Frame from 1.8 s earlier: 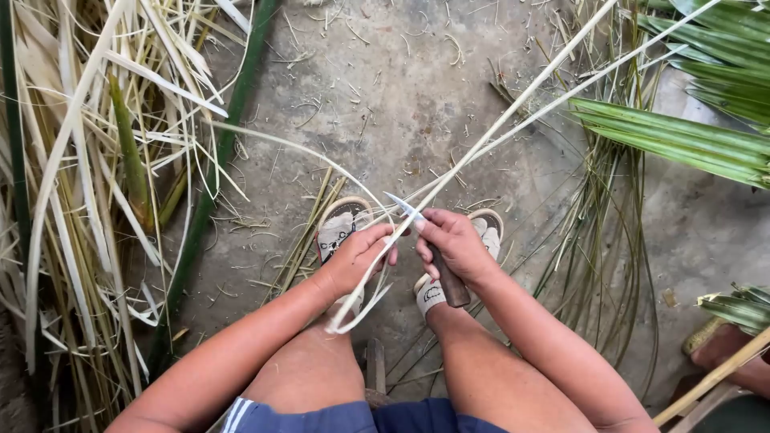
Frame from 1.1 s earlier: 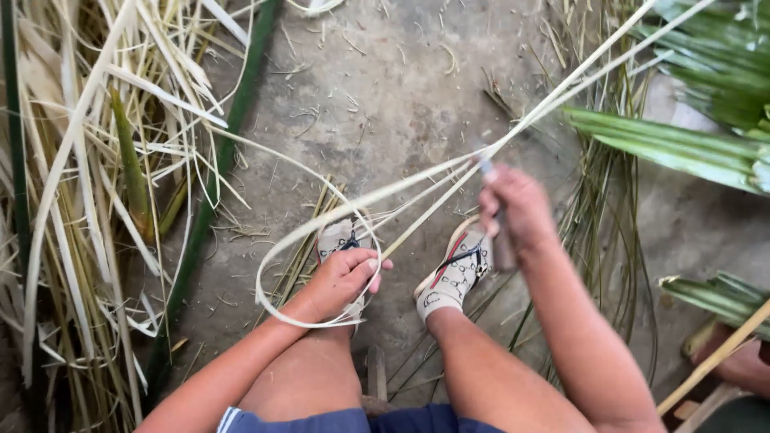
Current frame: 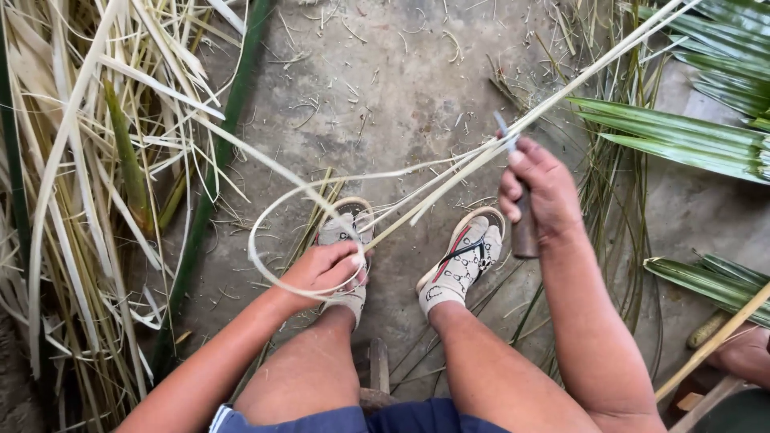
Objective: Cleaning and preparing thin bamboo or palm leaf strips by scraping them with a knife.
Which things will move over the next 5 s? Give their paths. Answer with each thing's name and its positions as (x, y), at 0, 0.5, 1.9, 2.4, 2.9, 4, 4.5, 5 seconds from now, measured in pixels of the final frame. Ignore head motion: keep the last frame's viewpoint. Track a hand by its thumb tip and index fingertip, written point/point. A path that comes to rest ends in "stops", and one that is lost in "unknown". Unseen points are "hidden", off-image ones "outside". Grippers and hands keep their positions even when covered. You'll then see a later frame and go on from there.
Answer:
small knife with wooden handle: (517, 189) (454, 237) (448, 250) (528, 179) (590, 127) (615, 210) (573, 224) (572, 231)
thin pale palm strip: (517, 130) (522, 122) (537, 119) (495, 168) (492, 161) (427, 192) (413, 209) (413, 209)
long curled pale shaving: (255, 229) (258, 217) (282, 198) (273, 194) (276, 193) (266, 166) (251, 162) outside
left hand: (353, 260)/(367, 264) (377, 240)/(390, 248) (402, 227)/(411, 233) (379, 259)/(388, 268) (369, 268)/(377, 273) (312, 246)/(306, 240) (373, 241)/(392, 223) (401, 79)/(399, 66)
right hand: (515, 155)/(513, 140) (444, 208)/(436, 195) (434, 227)/(426, 214) (531, 145)/(519, 136) (589, 93)/(576, 86) (615, 186)/(610, 162) (566, 204)/(556, 182) (565, 209)/(554, 189)

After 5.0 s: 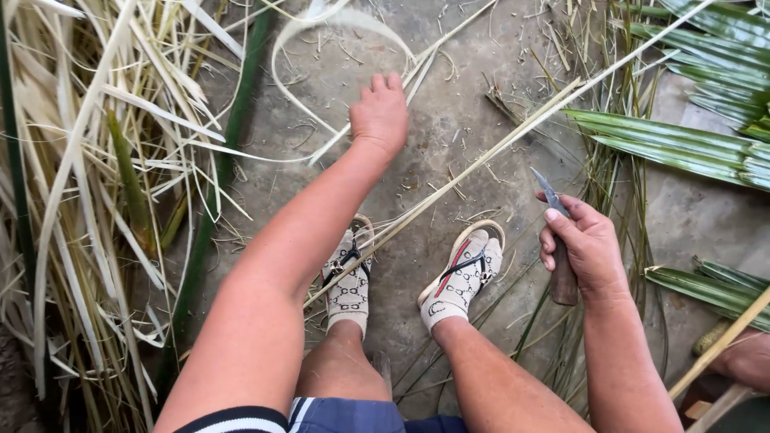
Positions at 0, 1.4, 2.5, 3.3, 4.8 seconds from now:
small knife with wooden handle: (559, 236) (540, 240) (523, 224) (529, 227) (513, 233)
thin pale palm strip: (409, 219) (415, 210) (421, 205) (379, 165) (276, 221)
thin pale palm strip: (541, 118) (533, 118) (586, 161) (574, 172) (567, 173)
left hand: (391, 99)/(388, 86) (375, 227)/(382, 220) (394, 276)/(400, 266) (274, 308)/(272, 310) (295, 301)/(300, 291)
right hand: (551, 215)/(540, 196) (531, 219)/(528, 200) (533, 195)/(507, 182) (524, 205)/(521, 206) (506, 211)/(505, 212)

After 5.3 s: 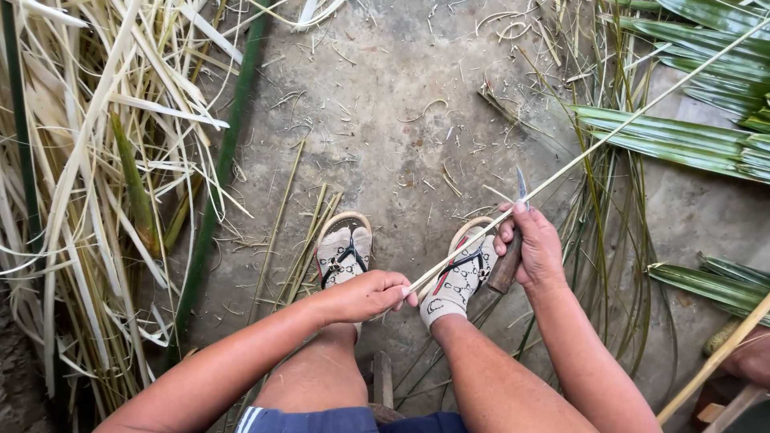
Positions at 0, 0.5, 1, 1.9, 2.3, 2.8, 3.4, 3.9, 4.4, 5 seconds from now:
small knife with wooden handle: (515, 233) (529, 271) (481, 280) (485, 286) (488, 286) (485, 290) (490, 284) (474, 295) (475, 296) (564, 221)
thin pale palm strip: (590, 150) (590, 152) (586, 146) (581, 155) (577, 154) (576, 150) (573, 156) (574, 147) (575, 157) (586, 176)
left hand: (403, 291)/(407, 307) (419, 265)/(417, 265) (422, 247)/(425, 241) (417, 270)/(416, 266) (421, 273)/(422, 272) (439, 294)/(462, 300) (404, 241)/(402, 208) (433, 263)/(426, 266) (433, 270)/(433, 285) (419, 290)/(419, 301)
right hand: (520, 204)/(507, 205) (535, 247)/(511, 226) (476, 254)/(465, 234) (479, 260)/(466, 237) (480, 264)/(468, 236) (475, 264)/(465, 242) (481, 259)/(470, 233) (464, 272)/(450, 247) (465, 271)/(452, 256) (572, 198)/(569, 191)

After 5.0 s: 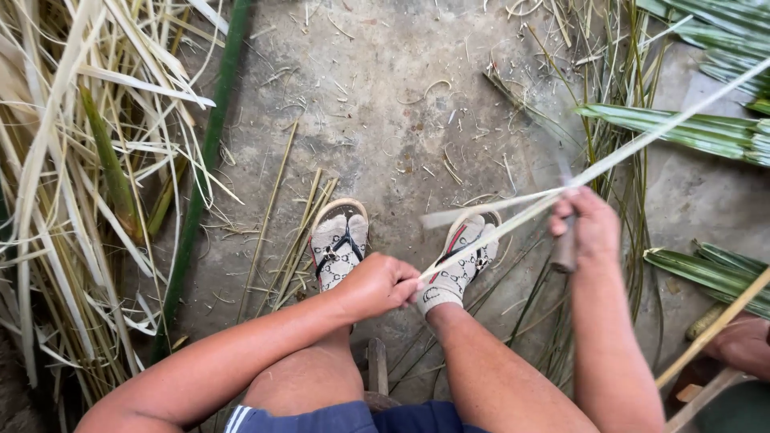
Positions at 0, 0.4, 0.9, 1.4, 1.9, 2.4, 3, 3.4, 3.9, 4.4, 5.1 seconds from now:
small knife with wooden handle: (567, 214) (583, 212) (562, 218) (606, 194) (552, 215) (484, 236) (548, 203) (486, 232) (530, 180) (539, 184) (507, 196)
thin pale palm strip: (596, 170) (591, 170) (596, 166) (566, 181) (561, 172) (568, 131) (549, 157) (547, 118) (528, 141) (513, 150) (473, 165)
long curled pale shaving: (487, 208) (451, 232) (404, 255) (404, 184) (368, 168) (341, 201) (512, 54) (511, 92) (557, 49) (514, 52) (488, 53)
left hand: (418, 286)/(418, 298) (406, 286)/(416, 280) (410, 254)/(411, 271) (318, 286)/(320, 306) (318, 307)/(323, 315) (383, 264)/(385, 281) (313, 312)/(314, 323) (415, 239)/(426, 249) (357, 279)/(367, 291) (333, 303)/(340, 306) (375, 253)/(382, 266)
right hand: (577, 191)/(574, 184) (585, 182)/(573, 167) (567, 187)/(557, 183) (614, 168)/(602, 162) (554, 184)/(548, 191) (483, 204)/(480, 208) (550, 175)/(543, 169) (480, 201)/(473, 195) (535, 154)/(533, 157) (540, 150)/(543, 153) (502, 159)/(499, 156)

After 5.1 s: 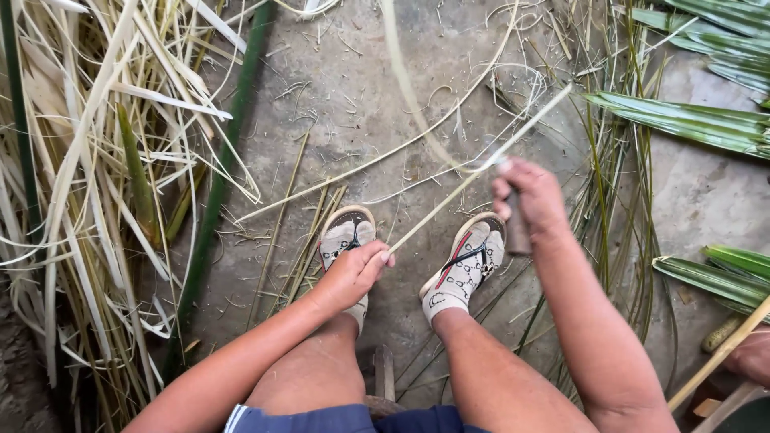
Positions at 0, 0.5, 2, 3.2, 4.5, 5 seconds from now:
small knife with wooden handle: (513, 202) (645, 147) (528, 173) (489, 206) (527, 232) (521, 225)
thin pale palm strip: (479, 172) (449, 209) (384, 242) stops
long curled pale shaving: (493, 66) (523, 80) (411, 50) (453, 140) hidden hidden
left hand: (383, 255)/(390, 268) (344, 287)/(354, 286) (405, 123)/(415, 121) (479, 173)/(466, 181) unknown
right hand: (507, 167)/(504, 163) (658, 110)/(657, 96) (516, 162)/(521, 169) (468, 222)/(479, 216) (506, 239)/(512, 235) (515, 222)/(510, 220)

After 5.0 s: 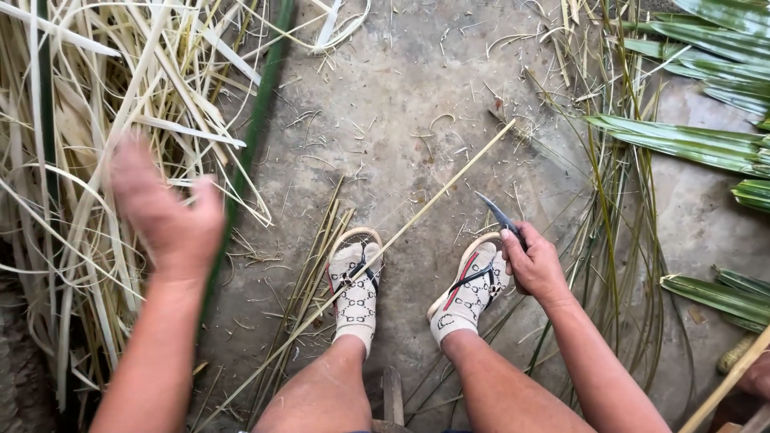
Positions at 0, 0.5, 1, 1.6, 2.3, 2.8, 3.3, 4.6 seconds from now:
small knife with wooden handle: (513, 236) (534, 247) (507, 245) (506, 233) (494, 247) (454, 255) (448, 258) (462, 257)
thin pale palm strip: hidden hidden hidden hidden (319, 235) (305, 252) (311, 236) (303, 262)
thin pale palm strip: (365, 267) (365, 267) (365, 267) (365, 267) (365, 267) (385, 250) (387, 253) (314, 277)
bunch of thin green strips: (308, 283) (308, 283) (308, 283) (308, 283) (296, 292) (296, 317) (298, 317) (296, 310)
left hand: (200, 178)/(149, 134) (400, 255)/(406, 217) (335, 231)/(336, 208) (287, 288)/(277, 282) (304, 293)/(291, 284) (299, 328)/(300, 311) (318, 294)/(315, 270) (259, 399)/(265, 396)
right hand: (506, 233)/(502, 231) (517, 243)/(529, 230) (489, 250)/(503, 248) (491, 225)/(493, 220) (480, 238)/(478, 235) (438, 238)/(440, 217) (430, 241)/(422, 231) (445, 247)/(440, 240)

